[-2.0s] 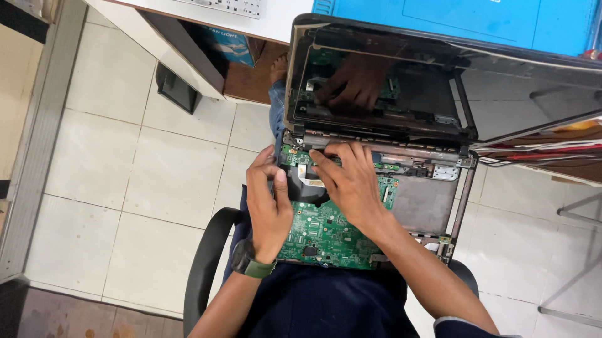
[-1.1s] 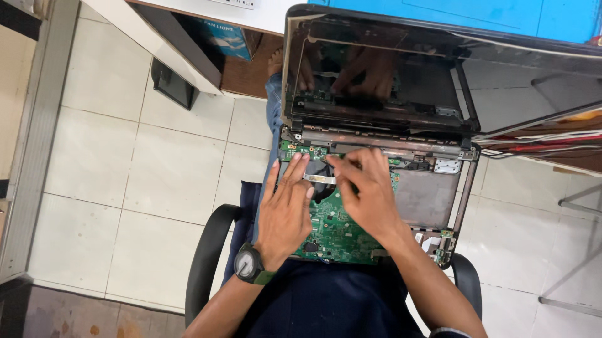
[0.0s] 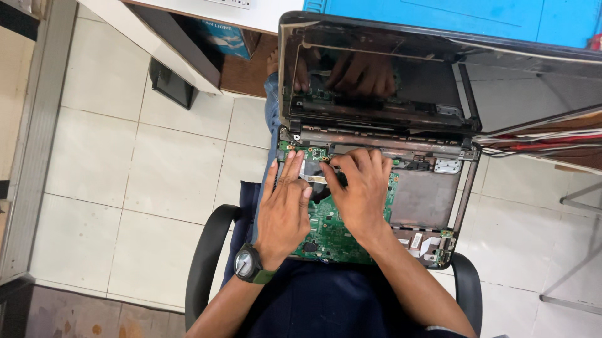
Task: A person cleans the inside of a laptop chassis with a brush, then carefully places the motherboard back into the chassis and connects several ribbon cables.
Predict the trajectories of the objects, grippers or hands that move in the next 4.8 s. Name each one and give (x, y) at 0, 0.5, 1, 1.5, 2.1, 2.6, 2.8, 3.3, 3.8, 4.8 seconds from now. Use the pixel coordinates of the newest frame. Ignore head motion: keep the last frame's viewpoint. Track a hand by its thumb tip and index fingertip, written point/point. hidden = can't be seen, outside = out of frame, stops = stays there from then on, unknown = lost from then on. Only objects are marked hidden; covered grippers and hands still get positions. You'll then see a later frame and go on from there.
left hand: (311, 187)/(309, 190) (311, 187)/(309, 190) (312, 187)/(309, 188) (319, 188)/(315, 189) (323, 195)/(324, 195) (341, 199)/(342, 198) (341, 198)/(342, 197) (304, 212)/(301, 203) (278, 201)/(274, 198) (295, 226)/(295, 222)
right hand: (322, 163)/(332, 166) (325, 161)/(324, 162) (329, 159)/(328, 159) (336, 183)/(328, 167) (399, 199)/(403, 180) (391, 203)/(399, 179) (387, 201)/(395, 176) (401, 202)/(400, 186) (427, 224)/(424, 211) (373, 264)/(381, 261)

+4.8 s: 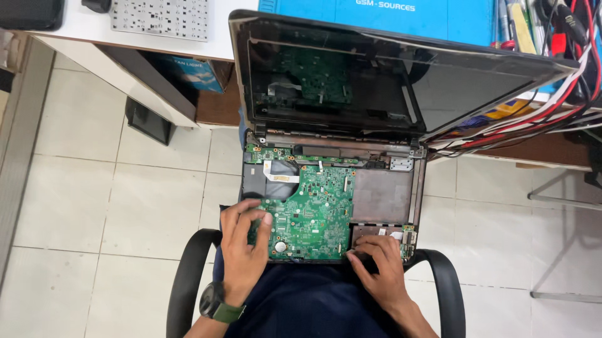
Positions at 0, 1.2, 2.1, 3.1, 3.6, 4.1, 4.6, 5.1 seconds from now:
left hand: (267, 219)/(266, 216) (216, 33)/(213, 38) (185, 25)/(206, 29) (328, 244)/(328, 235) (340, 250)/(342, 240) (340, 250)/(341, 241) (340, 250)/(343, 241) (338, 247)/(346, 243)

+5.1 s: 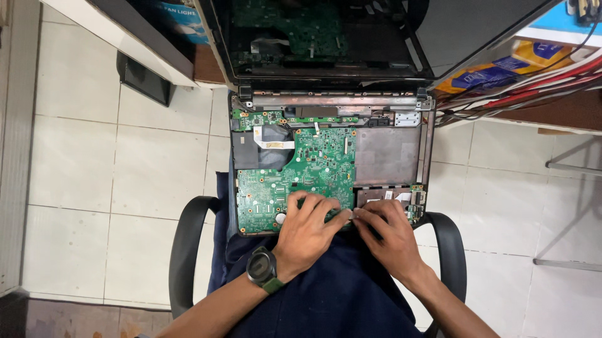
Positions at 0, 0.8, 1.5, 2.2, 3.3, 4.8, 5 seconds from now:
left hand: (340, 216)/(348, 212) (341, 221)/(343, 209) (340, 222)/(338, 205) (339, 222)/(339, 203) (341, 218)/(343, 213) (341, 224)/(338, 209) (341, 225)/(344, 213)

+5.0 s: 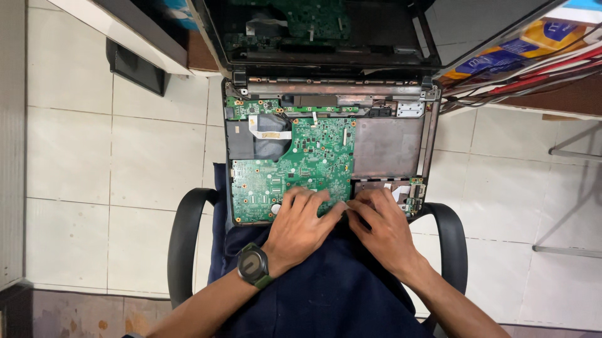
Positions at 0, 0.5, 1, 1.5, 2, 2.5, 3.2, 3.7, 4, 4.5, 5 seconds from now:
white ribbon cable of the side port board: (346, 207) (347, 206) (346, 206) (345, 206) (345, 203) (366, 201) stops
left hand: (338, 214)/(342, 203) (335, 198)/(338, 202) (327, 199)/(340, 201) (334, 200)/(336, 199) (334, 196)/(337, 198) (332, 193)/(348, 193) (329, 196)/(346, 195) (328, 198)/(344, 198) (342, 201)/(354, 185) (226, 143)/(223, 125) (228, 139)/(227, 124)
right hand: (349, 206)/(349, 204) (349, 210)/(349, 204) (349, 210)/(349, 205) (350, 210)/(348, 204) (350, 208)/(349, 201) (348, 224)/(344, 214) (347, 213)/(341, 208) (343, 215)/(337, 207) (349, 218)/(351, 201) (343, 220)/(339, 202) (458, 159)/(468, 140)

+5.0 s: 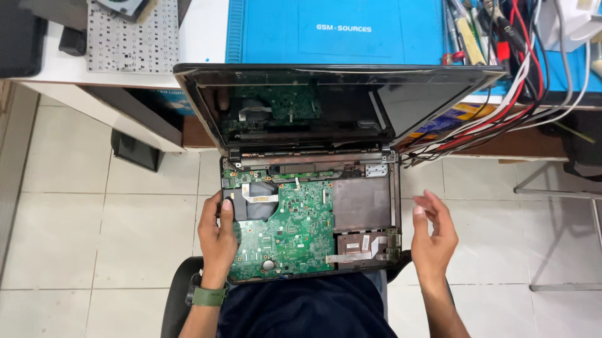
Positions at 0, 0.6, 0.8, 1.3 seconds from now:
open black laptop with exposed chassis: (311, 166) (313, 173) (315, 176) (316, 184)
left hand: (226, 204)/(225, 191) (228, 204)/(232, 188) (230, 208)/(231, 187) (234, 206)/(236, 186)
right hand: (420, 210)/(425, 193) (409, 195)/(399, 178) (410, 196)/(398, 179) (409, 204)/(399, 184)

